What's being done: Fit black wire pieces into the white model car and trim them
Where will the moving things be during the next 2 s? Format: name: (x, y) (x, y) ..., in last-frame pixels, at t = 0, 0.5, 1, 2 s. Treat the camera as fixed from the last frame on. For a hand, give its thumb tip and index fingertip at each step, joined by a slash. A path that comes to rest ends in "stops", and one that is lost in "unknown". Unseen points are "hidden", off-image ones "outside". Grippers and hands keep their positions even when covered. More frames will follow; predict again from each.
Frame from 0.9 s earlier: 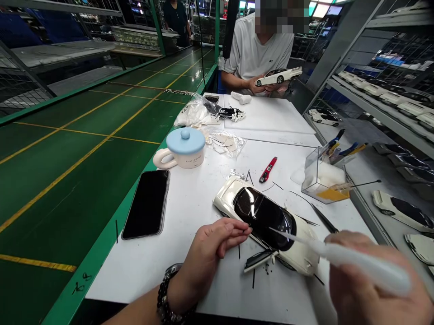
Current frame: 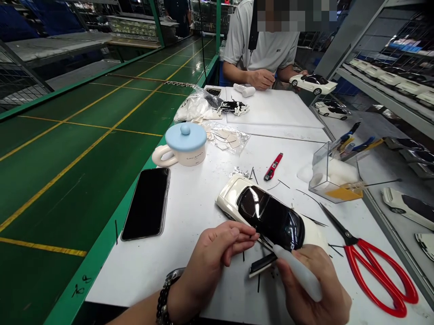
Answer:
translucent glue bottle: (297, 271) (296, 272) (299, 275) (365, 299)
right hand: (282, 258)/(288, 259) (281, 259)/(289, 263) (282, 257)/(289, 263) (345, 278)/(355, 278)

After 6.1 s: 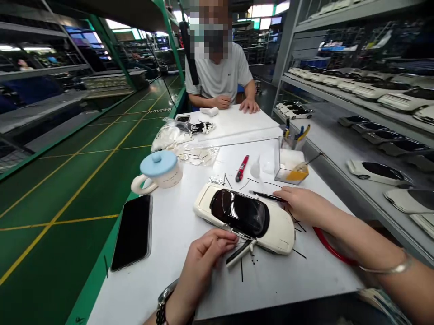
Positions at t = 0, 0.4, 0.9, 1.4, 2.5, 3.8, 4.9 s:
black tweezers: (269, 196) (334, 205) (269, 224) (272, 226) (272, 232) (241, 227) (353, 156)
left hand: (226, 236)/(237, 240) (222, 244)/(220, 272) (225, 248)/(216, 274) (229, 230)/(225, 204) (232, 224)/(226, 203) (231, 223)/(226, 203) (222, 227)/(224, 206)
right hand: (287, 202)/(275, 200) (299, 209)/(309, 206) (240, 224)/(255, 225) (244, 232)/(258, 232) (252, 230)/(261, 232) (239, 228)/(240, 229) (331, 155)/(340, 148)

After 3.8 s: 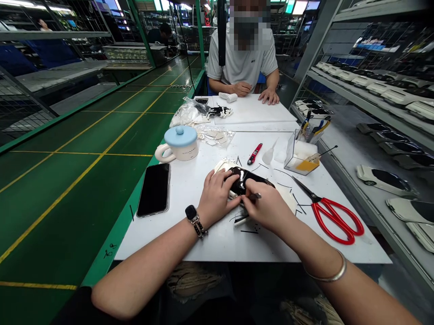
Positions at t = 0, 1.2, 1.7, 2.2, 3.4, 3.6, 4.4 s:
black tweezers: (251, 196) (365, 148) (341, 173) (304, 212) (433, 223) (428, 220) (349, 141)
left hand: (241, 194)/(239, 177) (234, 195)/(238, 177) (207, 176)/(209, 167) (196, 175)/(199, 166) unknown
right hand: (248, 197)/(250, 197) (345, 145)/(354, 141) unknown

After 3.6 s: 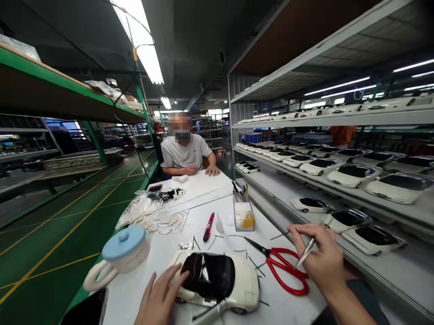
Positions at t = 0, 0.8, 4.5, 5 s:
white model car: (373, 240) (373, 240) hidden (211, 313)
black tweezers: (306, 252) (259, 201) hidden outside
left hand: (190, 317)/(187, 273) (189, 292)/(196, 254) outside/(198, 321) outside/(164, 293)
right hand: (293, 231)/(297, 232) (256, 201)/(253, 202) unknown

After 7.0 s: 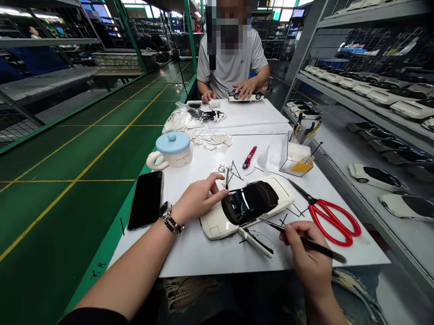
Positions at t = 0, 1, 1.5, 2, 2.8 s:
black tweezers: (305, 241) (307, 243) (306, 255) (273, 157) (230, 150)
left hand: (227, 191)/(225, 181) (226, 183)/(225, 177) (263, 222)/(264, 225) (259, 233)/(258, 231) (261, 238)/(257, 232)
right hand: (287, 226)/(286, 230) (291, 229)/(302, 239) (296, 241)/(307, 256) (252, 161)/(260, 162) (221, 156)/(228, 154)

